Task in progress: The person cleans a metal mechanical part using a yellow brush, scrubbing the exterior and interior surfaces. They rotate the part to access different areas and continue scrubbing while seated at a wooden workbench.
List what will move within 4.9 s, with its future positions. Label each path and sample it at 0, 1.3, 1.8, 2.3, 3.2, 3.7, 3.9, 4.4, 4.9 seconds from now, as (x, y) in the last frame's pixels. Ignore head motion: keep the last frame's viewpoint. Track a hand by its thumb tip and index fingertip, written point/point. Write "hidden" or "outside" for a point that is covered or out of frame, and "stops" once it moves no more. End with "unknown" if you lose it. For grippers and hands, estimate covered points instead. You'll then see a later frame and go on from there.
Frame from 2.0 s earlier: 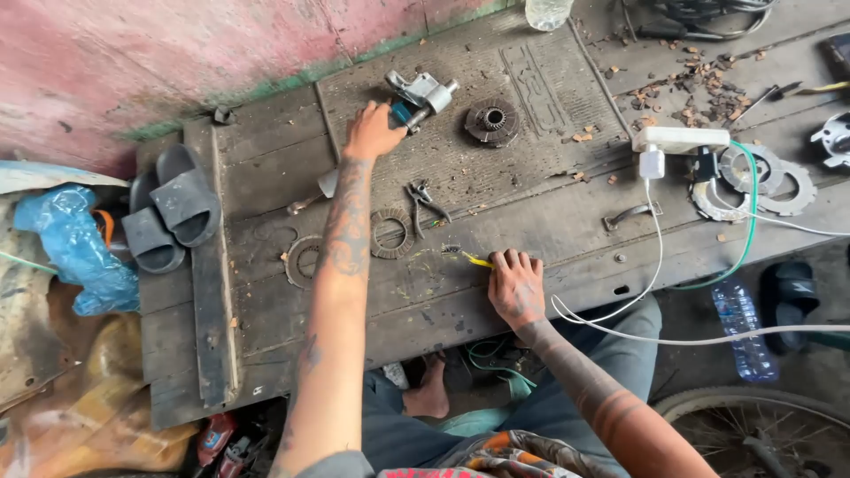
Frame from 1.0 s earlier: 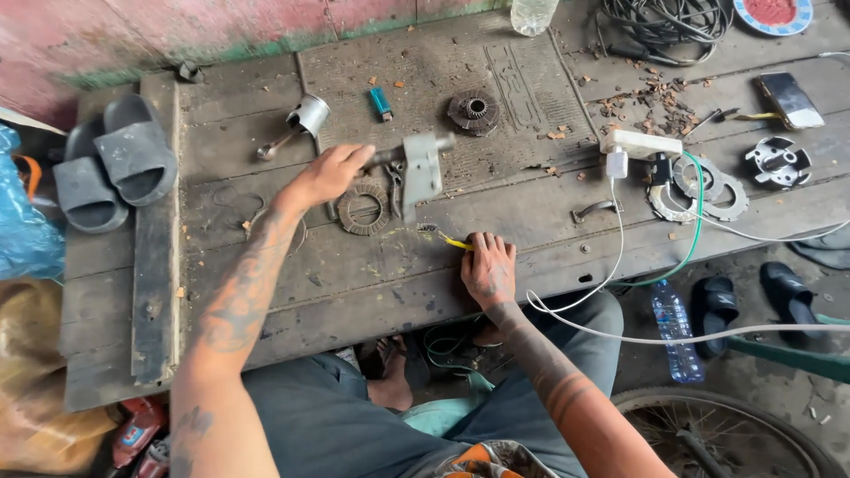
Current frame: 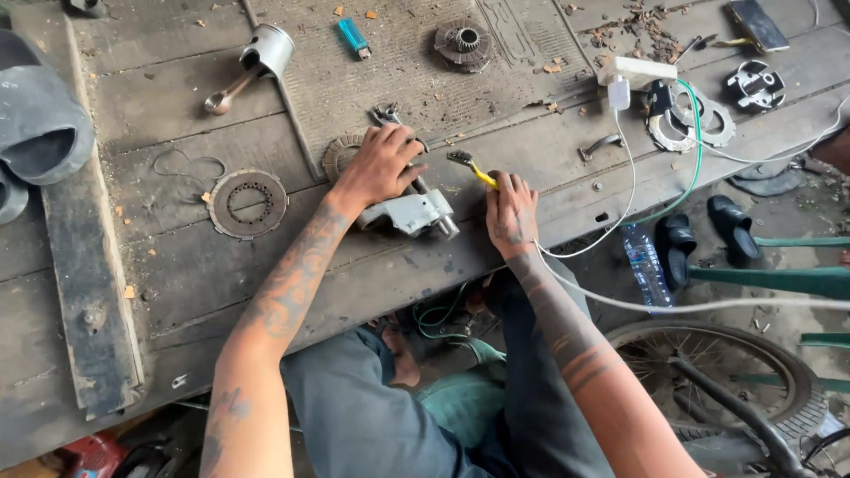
silver metal bracket with shaft: (413, 212) (426, 204) (426, 196) (426, 196) (430, 201) (449, 208) stops
yellow wire brush: (486, 178) hidden hidden (440, 112) (415, 176) (456, 224) (447, 256) (353, 268) (352, 265)
white charger with cable: (571, 255) hidden (632, 188) (597, 188) (541, 187) (541, 187) (541, 187) (541, 187) (560, 203)
left hand: (428, 170)/(416, 153) (407, 234)/(407, 185) (639, 230)/(659, 199) unknown

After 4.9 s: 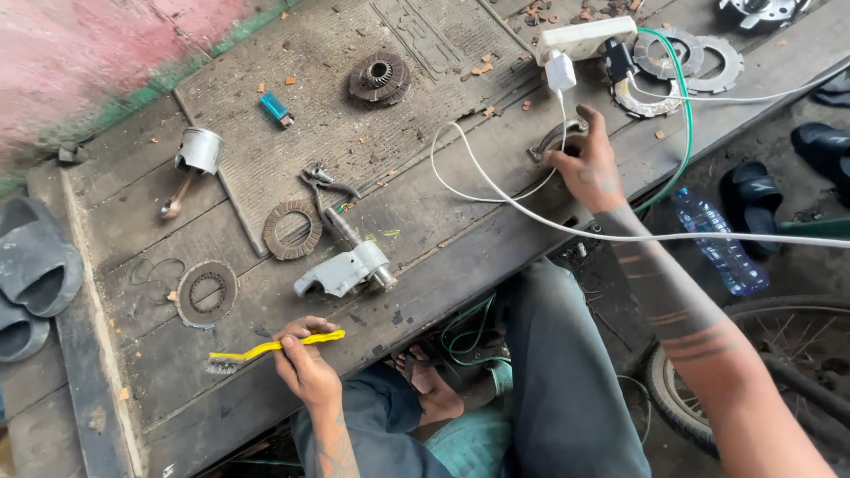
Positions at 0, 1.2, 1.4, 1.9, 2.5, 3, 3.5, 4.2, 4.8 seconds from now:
yellow wire brush: (275, 347) (263, 344) (271, 346) (275, 346) (289, 269) (364, 177) (367, 206) (359, 188) (353, 142)
white charger with cable: (531, 210) (725, 141) (708, 197) (612, 260) (535, 159) stops
white power strip: (587, 37) (588, 66) (596, 62) (596, 62) (596, 62) hidden hidden hidden hidden
left hand: (285, 339)/(308, 335) (271, 337)/(295, 337) (277, 339)/(301, 338) (281, 340)/(305, 338) (310, 265)/(322, 225) (361, 297)/(341, 246) (353, 291)/(324, 253) (354, 292)/(325, 258) (295, 235)/(308, 208)
right hand: (551, 151)/(580, 106) (849, 221)/(832, 235) (693, 264)/(696, 230) (631, 303)/(613, 286) (327, 295)/(316, 268) (351, 154)/(377, 161) (345, 205)/(370, 190) (341, 177)/(376, 164) (357, 146)/(368, 131)

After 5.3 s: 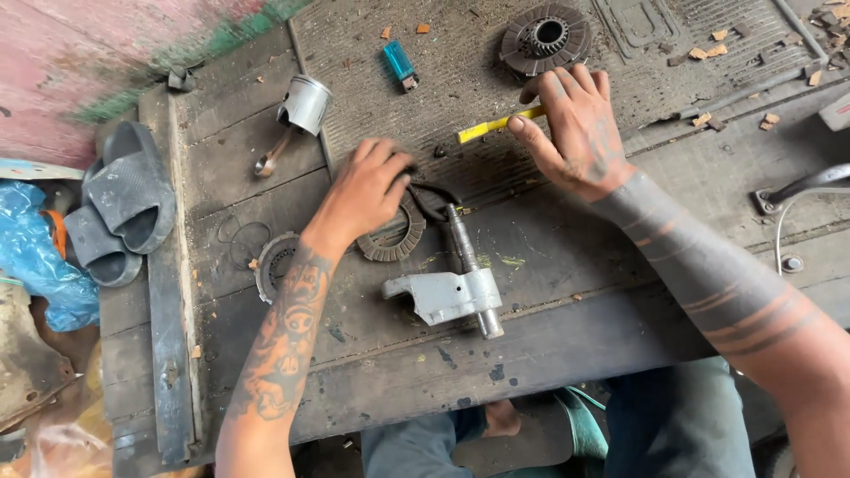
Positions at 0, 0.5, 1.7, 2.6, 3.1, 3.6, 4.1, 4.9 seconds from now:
silver metal bracket with shaft: (452, 295) (452, 295) (452, 295) (452, 295) (456, 302) (456, 302) (451, 317) (450, 316)
yellow wire brush: (510, 121) (508, 121) (498, 129) (497, 127) (483, 192) (491, 199) stops
brown clutch friction ring: (392, 228) (392, 228) (392, 228) (364, 199) (328, 187) stops
left hand: (410, 178)/(412, 159) (369, 156)/(377, 141) (296, 347)/(310, 293) (397, 221)/(403, 171) (457, 338)/(447, 272) (452, 331)/(431, 280) (444, 340)/(428, 293) (444, 341)/(426, 293)
right hand: (513, 122)/(533, 109) (516, 118)/(547, 114) (506, 123)/(529, 115) (509, 118)/(534, 115) (462, 211)/(504, 180) (470, 218)/(517, 191) (469, 227)/(508, 193) (464, 222)/(511, 197)

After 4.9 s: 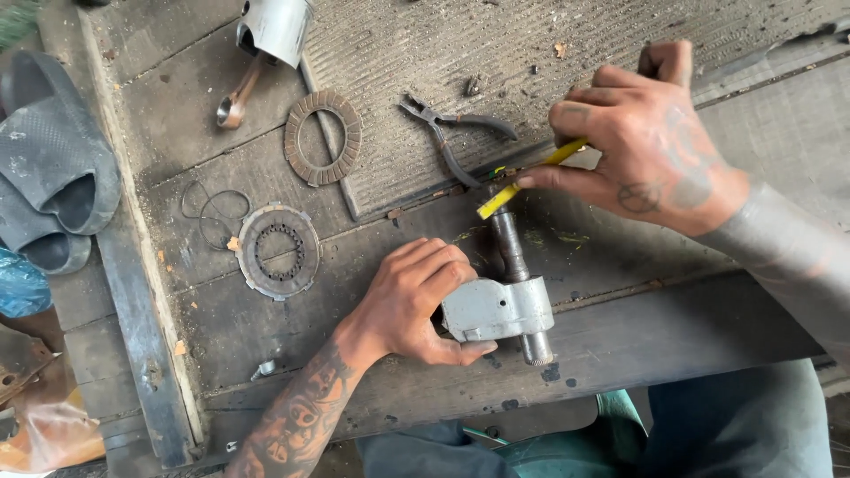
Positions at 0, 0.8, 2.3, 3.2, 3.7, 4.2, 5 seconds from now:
silver metal bracket with shaft: (497, 308) (495, 310) (486, 314) (488, 315) (490, 314) (484, 326) (417, 222)
yellow wire brush: (555, 157) (571, 124) (572, 137) (559, 157) (561, 150) (572, 122) (560, 145)
left hand: (497, 345)/(469, 283) (498, 346)/(466, 285) (499, 348)/(471, 285) (499, 345)/(471, 287) (499, 348)/(474, 279) (489, 370)/(483, 293) (413, 250)/(412, 244)
right hand: (515, 186)/(580, 151) (534, 144)/(603, 112) (527, 153)/(597, 124) (518, 180)/(572, 149) (535, 162)/(581, 128) (536, 132)/(611, 109) (540, 163)/(591, 125)

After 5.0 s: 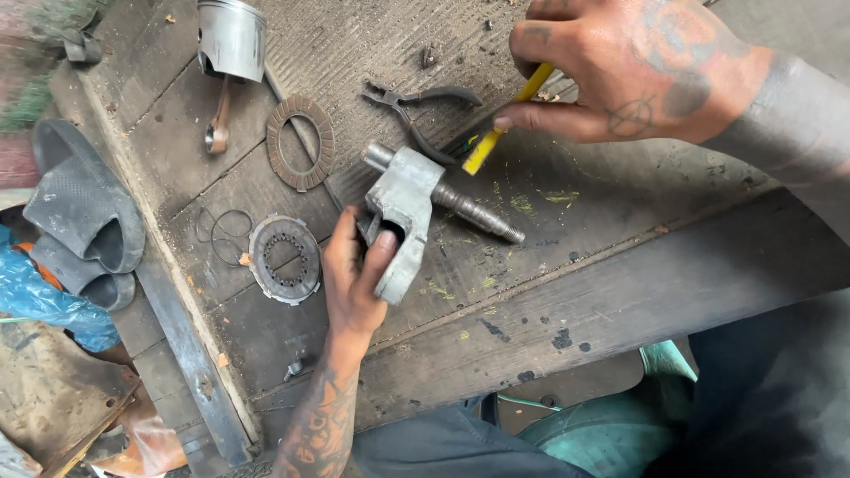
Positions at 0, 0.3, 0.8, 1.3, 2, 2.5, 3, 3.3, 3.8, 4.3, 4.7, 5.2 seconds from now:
silver metal bracket with shaft: (402, 206) (403, 207) (413, 217) (419, 213) (420, 201) stops
yellow wire brush: (523, 97) (533, 167) (533, 162) (557, 86) (562, 142) (561, 146) (574, 147) (584, 94) (514, 110) (512, 108) (498, 135) (500, 129)
left hand: (387, 236)/(394, 229) (370, 241)/(380, 225) (394, 233)/(372, 193) (459, 272)/(380, 188) (440, 268)/(387, 188) (439, 268)/(388, 189) (438, 269)/(389, 191) stops
right hand: (505, 120)/(554, 67) (517, 208)/(543, 158) (517, 209)/(551, 150) (543, 118)/(565, 71) (549, 193)/(576, 133) (547, 197)/(561, 141) (565, 204)/(586, 141) (563, 141)/(578, 85) (492, 147)/(531, 87) (485, 141)/(530, 81) (474, 170)/(512, 117) (475, 155)/(518, 105)

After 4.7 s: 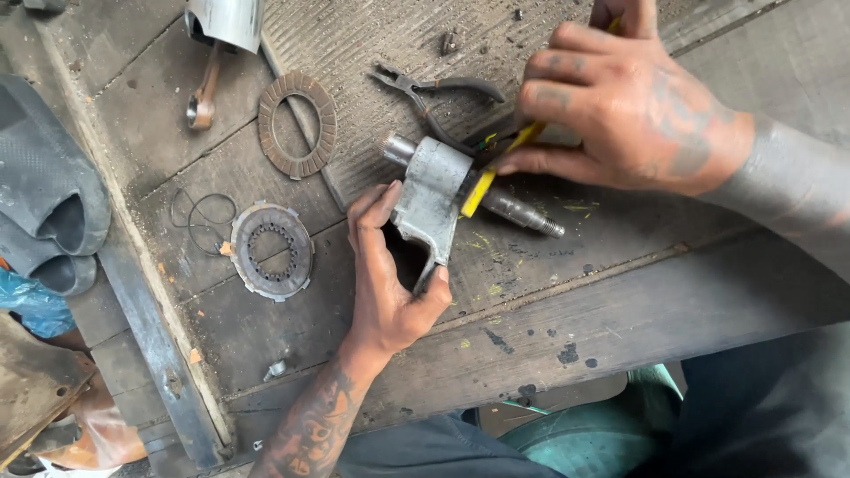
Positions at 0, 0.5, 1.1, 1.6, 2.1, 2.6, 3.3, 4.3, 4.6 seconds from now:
yellow wire brush: (523, 138) (525, 131) (511, 164) (509, 140) (529, 115) (531, 112) (526, 121) (522, 134) (530, 115)
left hand: (439, 277)/(396, 189) (440, 274)/(396, 189) (438, 275)/(394, 189) (435, 277)/(392, 189) (451, 257)/(394, 181) (444, 255)/(393, 180) stops
right hand: (494, 173)/(540, 119) (496, 157)/(547, 107) (487, 183)/(536, 143) (504, 129)/(560, 104) (504, 128)/(554, 89) (507, 124)/(551, 88) (508, 139)/(555, 104) (505, 163)/(523, 126) (508, 144)/(529, 107)

